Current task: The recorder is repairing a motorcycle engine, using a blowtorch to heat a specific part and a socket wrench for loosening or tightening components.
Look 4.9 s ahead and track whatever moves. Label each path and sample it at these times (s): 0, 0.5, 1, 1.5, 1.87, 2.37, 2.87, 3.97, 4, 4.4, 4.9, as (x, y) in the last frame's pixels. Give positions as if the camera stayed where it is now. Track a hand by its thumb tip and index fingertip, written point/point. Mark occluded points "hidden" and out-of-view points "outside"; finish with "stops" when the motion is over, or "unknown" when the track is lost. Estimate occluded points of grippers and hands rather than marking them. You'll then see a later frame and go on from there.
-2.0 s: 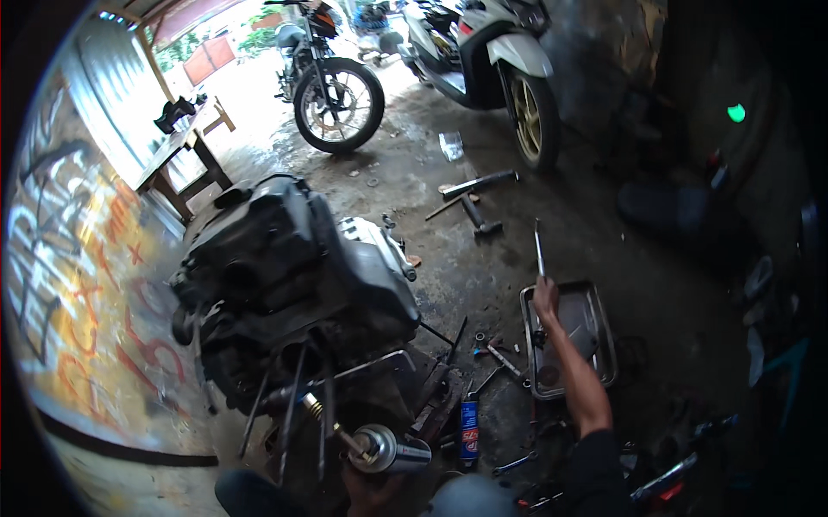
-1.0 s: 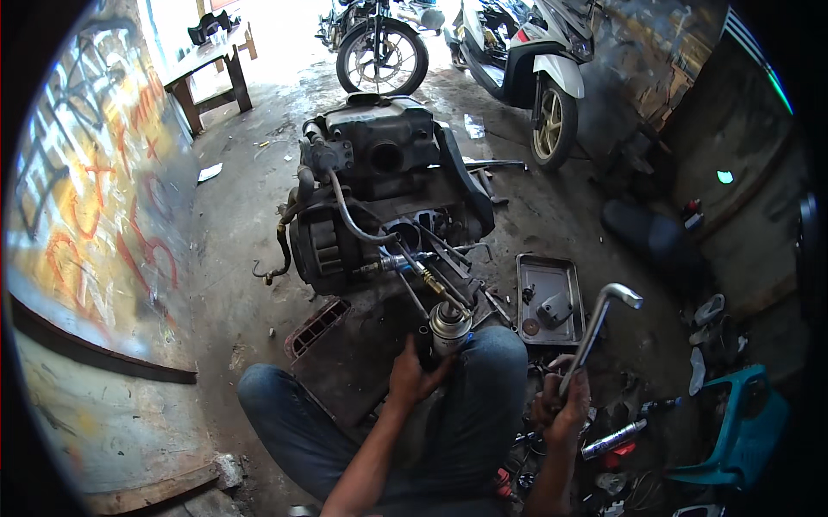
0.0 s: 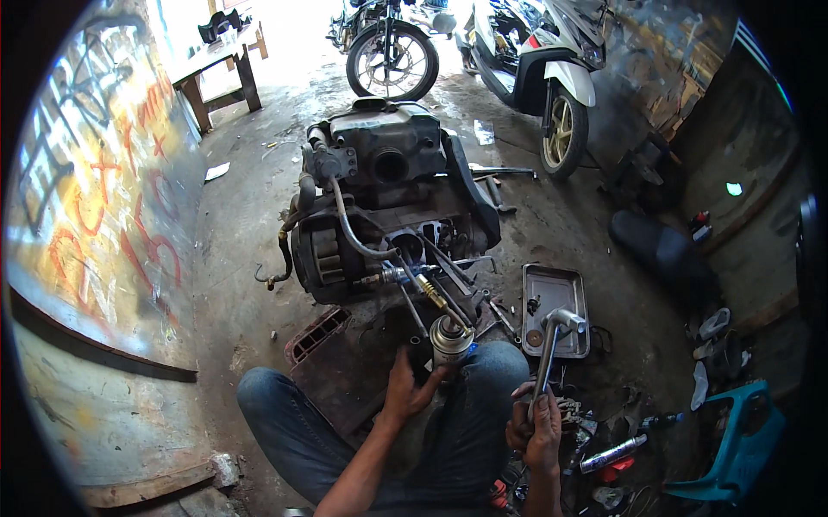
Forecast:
chrome L-shaped socket wrench: (546, 355) (425, 437) (405, 453) (400, 457) (403, 451) (388, 465) (420, 452) (411, 466) (404, 466) (367, 464) (365, 467)
long black socket extension: (418, 359) (326, 406) (375, 409) (359, 427) (375, 416) (403, 435) (460, 454) (449, 469) (463, 469) (434, 464) (391, 419)
left hand: (445, 370)/(422, 345) (329, 420)/(350, 402) (373, 416)/(388, 415) (349, 428)/(378, 437) (362, 424)/(381, 417) (359, 432)/(373, 425) (437, 462)/(432, 447) (428, 471)/(425, 458) (420, 472)/(417, 459) (373, 475)/(389, 455) (334, 433)/(359, 421)
right hand: (546, 395)/(519, 394) (454, 459)/(445, 458) (433, 468)/(429, 463) (430, 473)/(421, 475) (429, 469)/(423, 468) (435, 460)/(422, 433) (465, 468)/(461, 442) (476, 470)/(463, 446) (482, 445)/(473, 416) (458, 356)/(471, 308) (453, 362)/(471, 312)

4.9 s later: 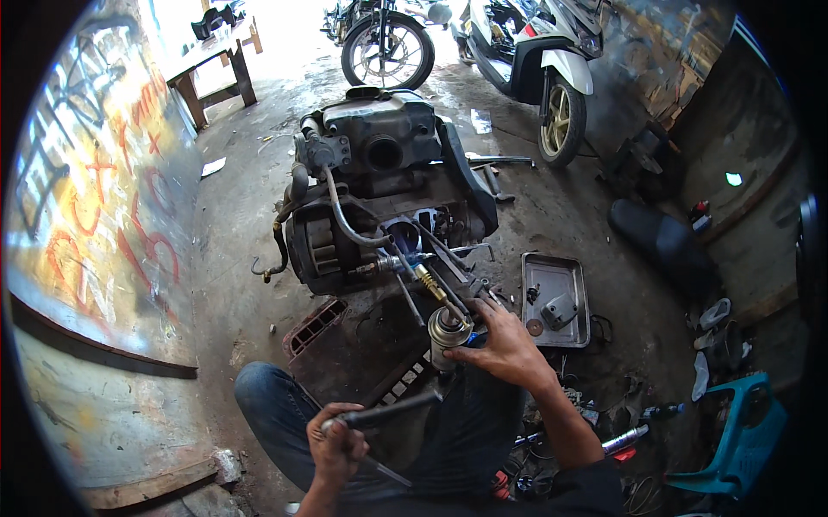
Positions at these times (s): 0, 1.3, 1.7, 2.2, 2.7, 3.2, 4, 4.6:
chrome L-shaped socket wrench: (365, 460) (325, 422) (313, 406) (308, 401) (297, 391) (267, 387) (224, 379) (232, 377)
long black socket extension: (391, 411) (311, 329) (304, 305) (307, 298) (309, 292) (317, 285) (290, 279) (287, 279)
left hand: (333, 426)/(359, 414) (261, 362)/(277, 381) (254, 338)/(274, 343) (259, 325)/(277, 331) (258, 314)/(268, 339) (256, 286)/(257, 308) (235, 274)/(238, 293) (236, 275)/(242, 294)
right hand: (453, 353)/(471, 302) (451, 360)/(467, 300) (461, 343)/(482, 319) (461, 340)/(476, 327) (474, 338)/(487, 326) (541, 326)/(538, 328) (568, 390)/(566, 393) (525, 415)/(529, 413)

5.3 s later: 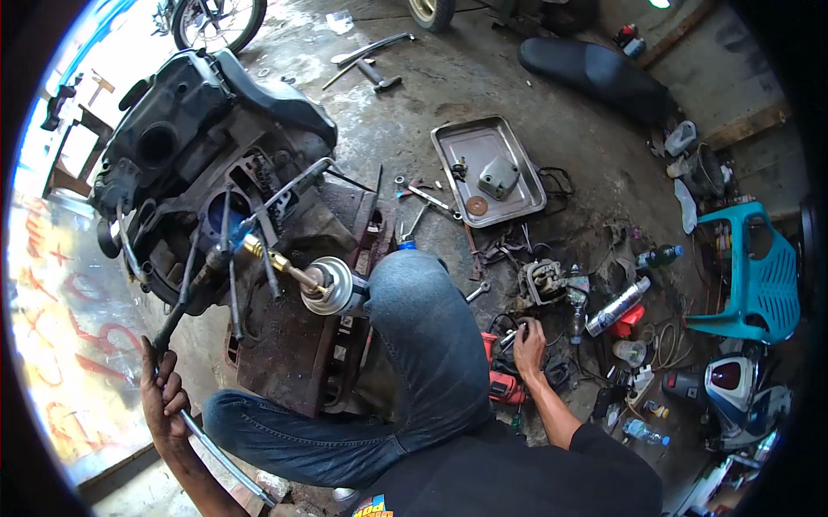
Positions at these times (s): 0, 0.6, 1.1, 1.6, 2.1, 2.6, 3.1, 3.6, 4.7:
chrome L-shaped socket wrench: (194, 428) (207, 425) (203, 428) (196, 423) (213, 432) (220, 427) (223, 427) (223, 425) (206, 434)
long black socket extension: (177, 313) (174, 320) (176, 310) (175, 303) (189, 310) (193, 307) stops
dark metal tube tool with curved bracket: hidden hidden hidden hidden (538, 316) (422, 170) (388, 184) (360, 177) (353, 177)
left hand: (141, 348)/(152, 353) (147, 344)/(156, 344) (150, 357)/(147, 333) (143, 353)/(147, 333) (150, 345)/(161, 357) (155, 340)/(168, 356) (155, 339)/(168, 356) (156, 338)/(169, 358) (151, 344)/(163, 357)
right hand: (523, 326)/(524, 321) (510, 242)/(509, 233) (556, 293)/(557, 287) (540, 347)/(543, 339) (532, 316)/(541, 305) (410, 166)/(426, 157) (389, 185)/(380, 174) (335, 143)/(344, 163) (331, 150)/(332, 148)

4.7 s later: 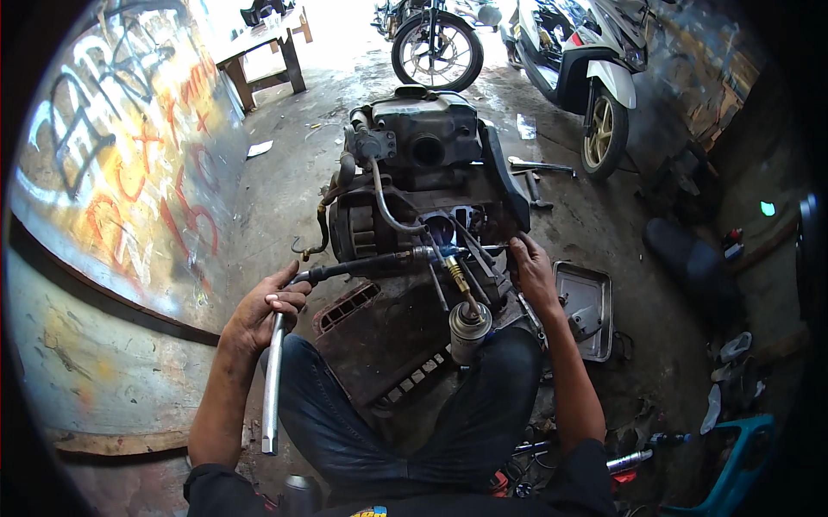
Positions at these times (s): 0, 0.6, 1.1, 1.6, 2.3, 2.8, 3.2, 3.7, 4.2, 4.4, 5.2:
chrome L-shaped socket wrench: (274, 355) (267, 352) (270, 348) (271, 350) (266, 344) (265, 340) (264, 339) (263, 342) (267, 340) (268, 342) (274, 344)
left hand: (288, 260)/(295, 277) (295, 251)/(297, 270) (307, 249)/(301, 273) (309, 253)/(305, 269) (320, 251)/(316, 277) (304, 253)/(310, 270) (285, 298)/(295, 308) (286, 311)/(294, 323) (296, 329)/(293, 325) (301, 351)/(289, 350) (300, 354)/(293, 356)
right hand: (514, 239)/(509, 237) (515, 238)/(510, 246) (513, 239)/(511, 245) (512, 242)/(510, 244) (512, 240)/(514, 245) (511, 239)/(505, 249) (511, 238)/(505, 252) (511, 241)/(510, 249) (511, 238)/(507, 256) (513, 237)/(512, 256) (513, 233)/(519, 254)

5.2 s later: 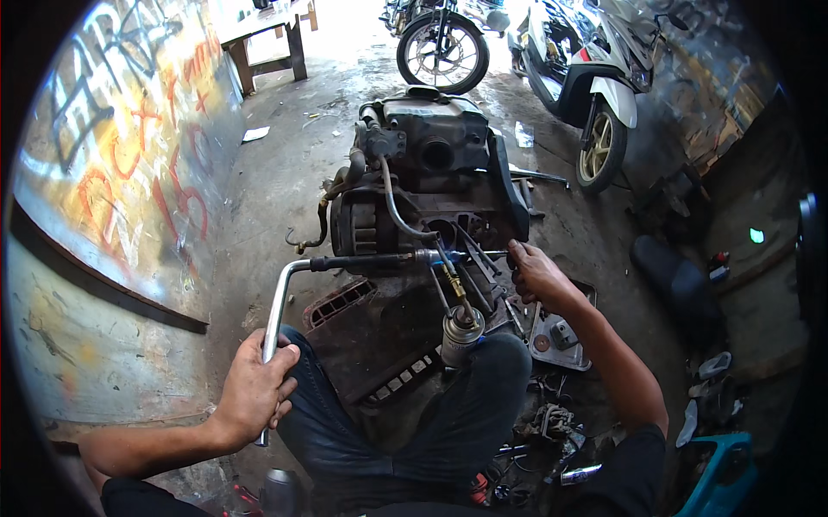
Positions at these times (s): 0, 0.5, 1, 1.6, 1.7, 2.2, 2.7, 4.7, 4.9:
chrome L-shaped socket wrench: (270, 339) (285, 337) (296, 330) (297, 323) (299, 322) (299, 311) (307, 330) (298, 320) (297, 321)
left hand: (297, 350)/(289, 352) (310, 362)/(300, 363) (319, 354)/(312, 355) (284, 347)/(312, 362) (276, 351)/(309, 365) (289, 335)/(312, 349) (308, 262)/(311, 252) (312, 264)/(315, 270) (312, 264)/(312, 273)

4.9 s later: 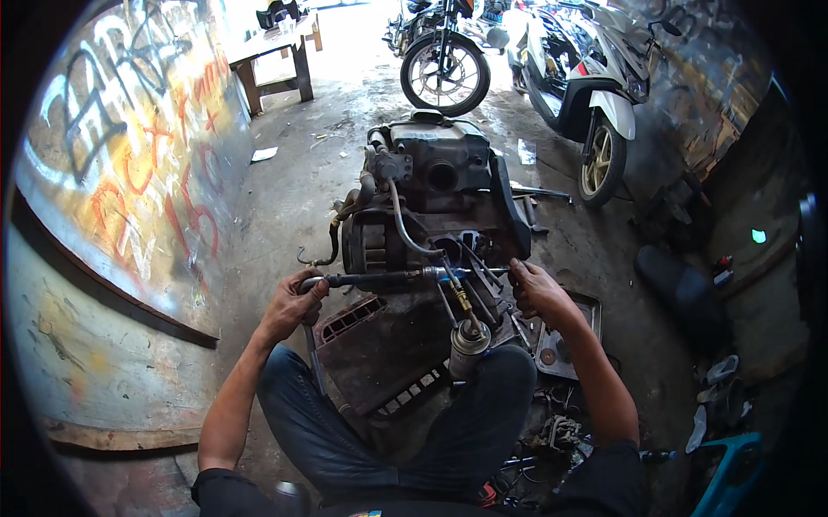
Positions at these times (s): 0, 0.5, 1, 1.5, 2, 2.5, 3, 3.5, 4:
chrome L-shaped socket wrench: (309, 336) (302, 352) (280, 359) (259, 344) (255, 346) (285, 361) (264, 335) (253, 327) (256, 324)
left hand: (324, 282)/(323, 290) (302, 269)/(302, 290) (318, 266)/(310, 282) (315, 265)/(308, 279) (315, 268)/(306, 280) (319, 268)/(308, 284) (324, 275)/(316, 290) (325, 266)/(318, 286) (292, 317)/(278, 331)

